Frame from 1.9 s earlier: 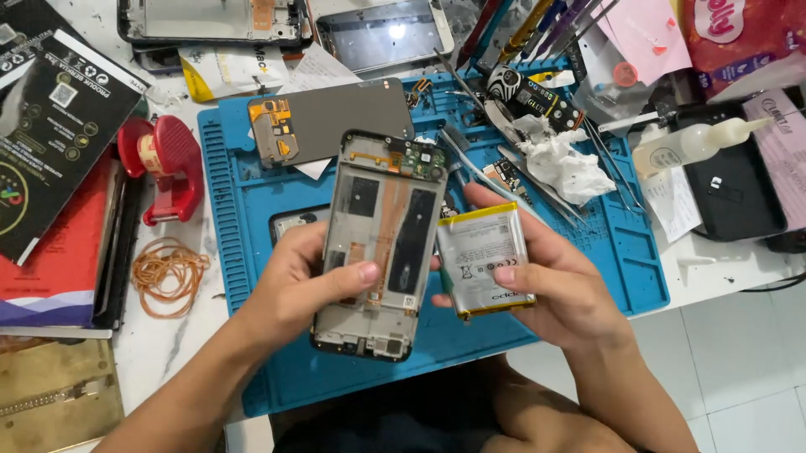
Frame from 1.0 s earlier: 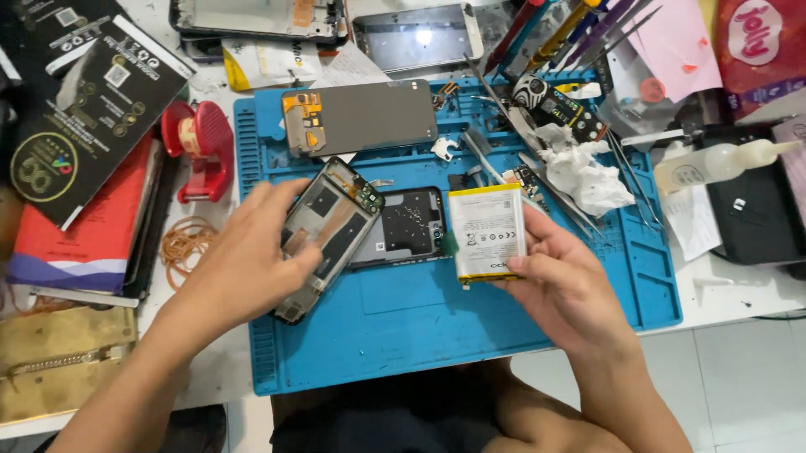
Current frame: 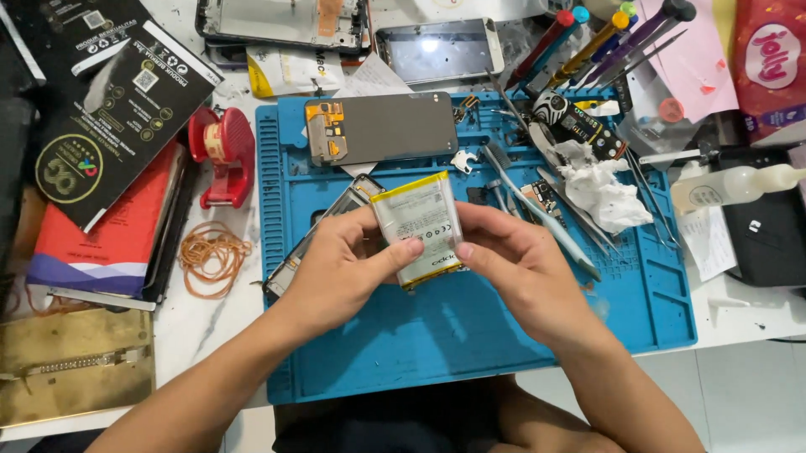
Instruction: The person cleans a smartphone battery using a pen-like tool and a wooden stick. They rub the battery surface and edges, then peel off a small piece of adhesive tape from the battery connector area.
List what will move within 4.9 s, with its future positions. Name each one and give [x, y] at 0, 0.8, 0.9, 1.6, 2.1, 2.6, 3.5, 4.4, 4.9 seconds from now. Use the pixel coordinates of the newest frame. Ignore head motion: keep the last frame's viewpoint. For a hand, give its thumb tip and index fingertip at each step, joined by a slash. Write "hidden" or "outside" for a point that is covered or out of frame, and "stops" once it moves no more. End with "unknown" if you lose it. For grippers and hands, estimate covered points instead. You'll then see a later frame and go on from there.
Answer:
white phone battery with yellow edges: [419, 230] [426, 253] [429, 256] [442, 284] [412, 266] stops
gray precision screwdriver: [501, 201] [501, 201] [501, 201] [501, 201] [501, 201] [512, 201] [438, 213] [441, 237] [539, 200]
left hand: [419, 246]/[427, 218] [425, 275]/[435, 244] [428, 278]/[437, 245] [436, 297]/[452, 274] [445, 292]/[432, 247] [444, 285]/[437, 248] [439, 286]/[437, 250] [438, 291]/[439, 234] [439, 287]/[435, 244]
right hand: [458, 249]/[440, 207] [461, 272]/[456, 243] [462, 268]/[458, 249] [485, 246]/[469, 288] [542, 252]/[543, 244] [513, 237]/[521, 218] [476, 256]/[458, 235] [458, 279]/[460, 275] [544, 250]/[545, 220]

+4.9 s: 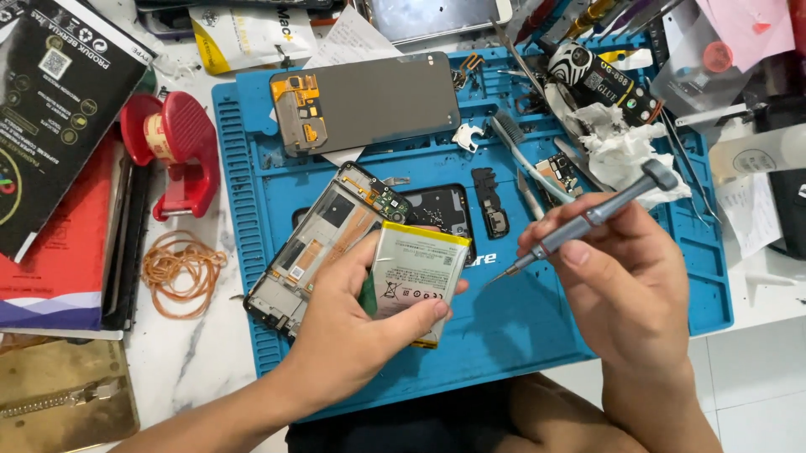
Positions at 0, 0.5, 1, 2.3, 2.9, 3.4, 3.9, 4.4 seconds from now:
white phone battery with yellow edges: [416, 282] [408, 284] [413, 288] [411, 287] [412, 291] [413, 293] [415, 299] [417, 302]
gray precision screwdriver: [589, 219] [552, 266] [493, 270] [462, 280] [471, 276] [466, 287] [479, 289] [486, 278]
left hand: [448, 304]/[439, 248] [436, 292]/[430, 250] [440, 294]/[435, 256] [434, 294]/[435, 258] [434, 296]/[432, 263] [437, 301]/[436, 266] [438, 306]/[439, 276] [440, 308]/[442, 269]
right hand: [574, 251]/[573, 214] [571, 285]/[577, 259] [510, 282]/[528, 268] [463, 300]/[471, 283] [469, 296]/[473, 274] [465, 308]/[475, 290] [479, 298]/[468, 286] [496, 276]/[482, 295]

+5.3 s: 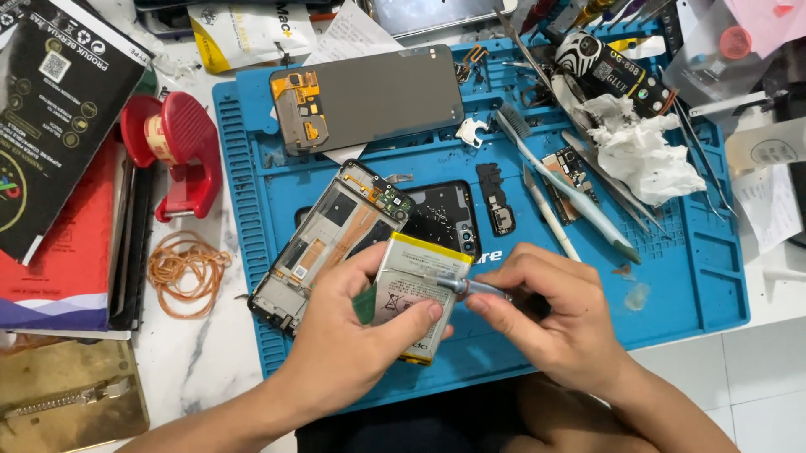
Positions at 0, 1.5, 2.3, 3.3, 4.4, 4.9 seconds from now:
white phone battery with yellow edges: [418, 297] [412, 284] [417, 287] [419, 287] [389, 280] [407, 241]
gray precision screwdriver: [479, 289] [461, 304] [474, 282] [467, 302] [541, 190] [541, 190]
left hand: [441, 305]/[443, 268] [433, 307]/[434, 252] [436, 313]/[434, 252] [436, 314]/[438, 257] [422, 276]/[407, 241] [414, 267]/[413, 221]
right hand: [473, 301]/[478, 291] [463, 321]/[467, 301] [485, 287]/[470, 279] [467, 312]/[470, 298] [499, 264]/[499, 244] [456, 253]/[437, 246]

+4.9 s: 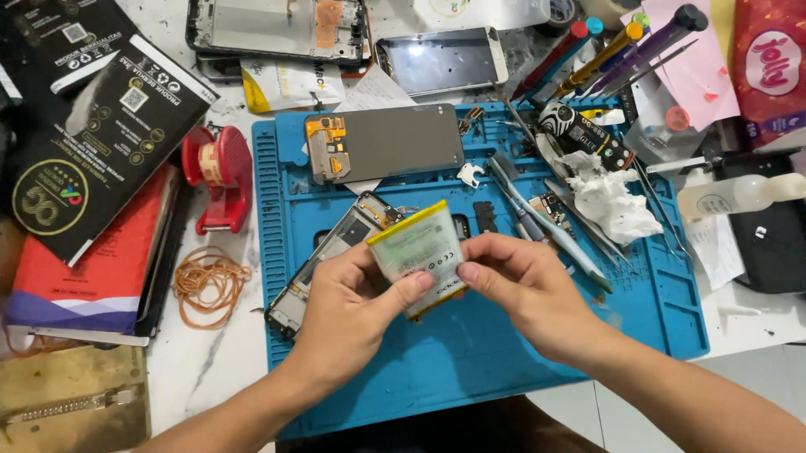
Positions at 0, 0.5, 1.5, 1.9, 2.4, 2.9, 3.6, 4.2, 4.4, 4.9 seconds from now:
white phone battery with yellow edges: [421, 259] [419, 267] [466, 327] [472, 341] [337, 407] [290, 387] [316, 392] [300, 352] [305, 356] [458, 335]
phone midframe with copper strip: [332, 262] [332, 262] [332, 262] [332, 262] [352, 268] [333, 261] [360, 272] [320, 236] [320, 242] [311, 251]
white pen-like craft knife: [524, 235] [524, 235] [541, 254] [537, 265] [477, 209] [461, 209] [492, 179] [581, 271] [562, 309] [606, 345]
black phone back housing: [411, 215] [411, 215] [411, 215] [411, 215] [423, 261] [400, 266] [376, 237] stops
left hand: [428, 280]/[425, 243] [442, 289]/[427, 246] [465, 332]/[443, 302] [467, 345]/[488, 308] [373, 335]/[345, 293] [338, 331]/[281, 240] [371, 331]/[320, 252] [341, 293]/[277, 220] [359, 315]/[285, 236] [502, 318]/[490, 288]
right hand: [462, 271]/[445, 266] [454, 246]/[451, 271] [556, 294]/[561, 273] [580, 313]/[531, 285] [461, 304]/[454, 210] [442, 308]/[434, 220] [470, 237]/[445, 199] [569, 345]/[531, 260] [573, 386]/[532, 264] [617, 348]/[571, 284]

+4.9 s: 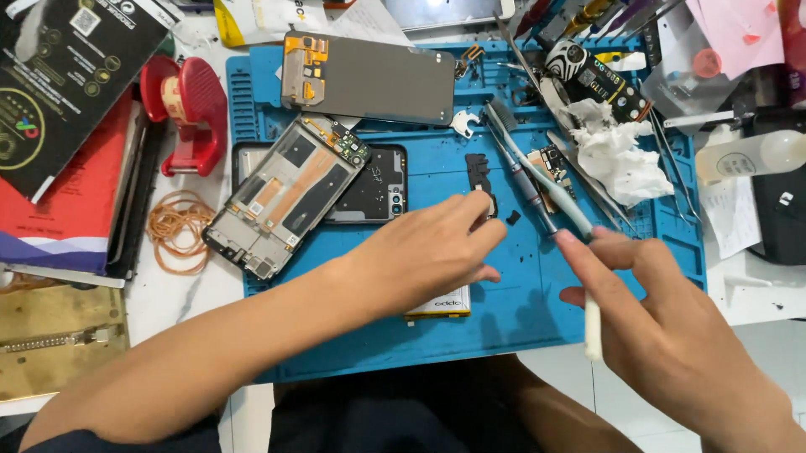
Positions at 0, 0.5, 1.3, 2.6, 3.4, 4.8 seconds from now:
white phone battery with yellow edges: [438, 292] [437, 269] [431, 268] [432, 271] [436, 269] [445, 272]
white pen-like craft knife: [592, 308] [475, 276] [462, 296] [469, 297] [463, 268] [468, 228]
left hand: [486, 278]/[473, 244] [447, 299]/[443, 264] [448, 311]/[451, 294] [445, 298]/[454, 290] [439, 270]/[449, 262] [439, 220]/[454, 215]
right hand: [602, 311]/[557, 242] [503, 282]/[483, 268] [493, 313]/[473, 293] [503, 307]/[479, 291] [500, 274]/[474, 263] [506, 230]/[477, 220]

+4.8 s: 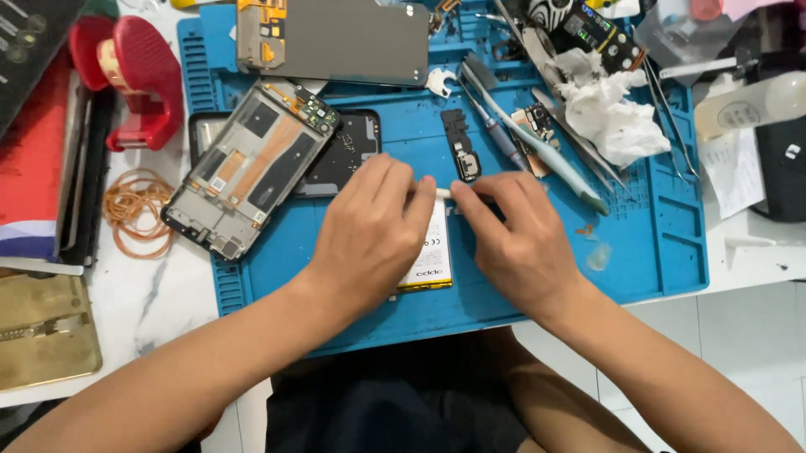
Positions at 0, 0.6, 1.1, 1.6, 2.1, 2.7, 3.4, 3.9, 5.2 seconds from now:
white phone battery with yellow edges: [426, 244] [426, 241] [409, 239] [401, 247] stops
white pen-like craft knife: [445, 194] [444, 186] [436, 206] [430, 228] [426, 233] [426, 236] [427, 229] [418, 197] [417, 235]
left hand: [413, 187]/[429, 181] [417, 181]/[430, 179] [398, 194]/[407, 174] [374, 252]/[377, 207] [358, 222]/[359, 222] [369, 222]/[362, 241] [367, 226]/[365, 236] [363, 211]/[363, 211] [366, 254]/[364, 214]
right hand: [484, 193]/[454, 184] [483, 181]/[456, 180] [472, 217]/[444, 198] [437, 240]/[413, 213] [432, 243]/[404, 215] [437, 248]/[408, 222] [439, 238]/[406, 215] [424, 201]/[397, 189] [429, 249]/[406, 219]

